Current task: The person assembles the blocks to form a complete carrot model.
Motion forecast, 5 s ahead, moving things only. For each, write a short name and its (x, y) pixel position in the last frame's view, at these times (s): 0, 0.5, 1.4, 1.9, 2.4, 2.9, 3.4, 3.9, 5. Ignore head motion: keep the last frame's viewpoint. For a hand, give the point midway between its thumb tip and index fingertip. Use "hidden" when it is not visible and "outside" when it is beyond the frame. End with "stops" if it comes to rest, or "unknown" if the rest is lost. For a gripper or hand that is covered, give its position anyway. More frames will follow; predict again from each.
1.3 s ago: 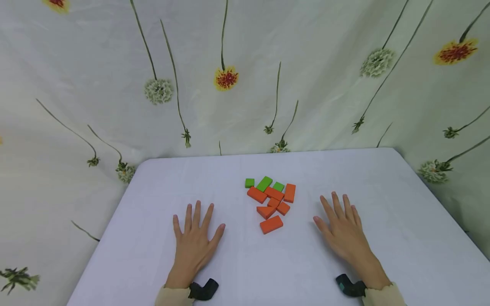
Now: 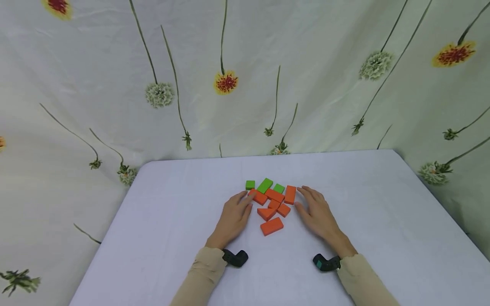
orange rectangular block: (259, 196) (254, 198) (242, 202) (245, 213) (258, 238) (261, 248) (262, 245) (261, 242) (260, 240)
orange rectangular block: (290, 195) (290, 194) (293, 194) (294, 199) (288, 211) (284, 225) (278, 241) (273, 241) (272, 238)
left hand: (244, 200) (246, 202) (236, 205) (237, 216) (249, 239) (251, 251) (252, 250) (251, 247) (253, 241)
right hand: (287, 196) (283, 196) (285, 195) (286, 200) (281, 213) (274, 224) (268, 241) (265, 244) (267, 229)

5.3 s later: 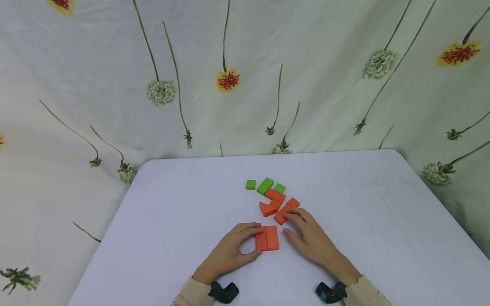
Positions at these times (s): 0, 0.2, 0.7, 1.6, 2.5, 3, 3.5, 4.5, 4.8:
orange rectangular block: (283, 215) (285, 217) (287, 224) (282, 233) stops
orange square block: (293, 204) (293, 204) (293, 204) (293, 204) (293, 204) (294, 207) (286, 218) (271, 247) (269, 251)
right hand: (273, 223) (274, 224) (276, 229) (271, 238) (282, 208) (285, 209) (278, 219) (263, 248) (260, 253)

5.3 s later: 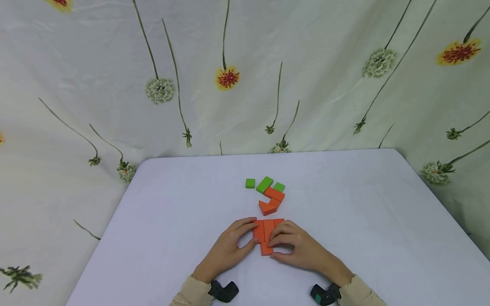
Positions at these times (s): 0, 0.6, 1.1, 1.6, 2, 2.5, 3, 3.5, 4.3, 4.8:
orange square block: (275, 202) (275, 202) (275, 202) (276, 204) (282, 207) (288, 209) (284, 217) (281, 229) (280, 248) (279, 247)
right hand: (259, 251) (262, 235) (271, 214) (269, 210) (273, 211) (277, 210) (274, 217) (269, 231) (268, 247) (267, 248)

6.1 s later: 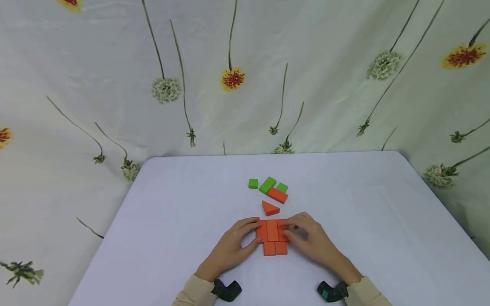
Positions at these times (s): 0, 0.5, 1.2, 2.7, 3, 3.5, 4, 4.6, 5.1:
orange rectangular block: (278, 196) (278, 196) (277, 195) (289, 208) (284, 218) (280, 233) (277, 248) (277, 261) (276, 261)
right hand: (273, 229) (276, 210) (273, 200) (285, 211) (281, 220) (278, 234) (275, 248) (273, 260) (273, 263)

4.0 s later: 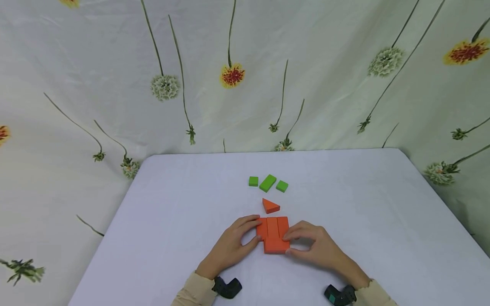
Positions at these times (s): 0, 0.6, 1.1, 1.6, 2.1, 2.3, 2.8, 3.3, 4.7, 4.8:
orange rectangular block: (277, 246) (277, 259) stops
orange triangular block: (270, 206) (270, 206) (270, 206) (270, 206) (270, 206) (270, 206) (269, 205) (273, 206) (284, 222) (284, 224)
right hand: (275, 246) (273, 258) (273, 261) (272, 259) (272, 233) (271, 220) (264, 209) (263, 210) (269, 224) (270, 225)

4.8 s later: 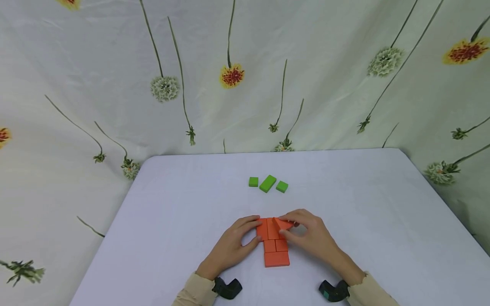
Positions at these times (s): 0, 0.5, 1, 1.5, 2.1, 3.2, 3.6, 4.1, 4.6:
orange triangular block: (284, 224) (282, 237) (278, 255) (278, 271) stops
right hand: (269, 226) (269, 238) (265, 256) (265, 273) (265, 273) (266, 230) (265, 212) (260, 199) (258, 197)

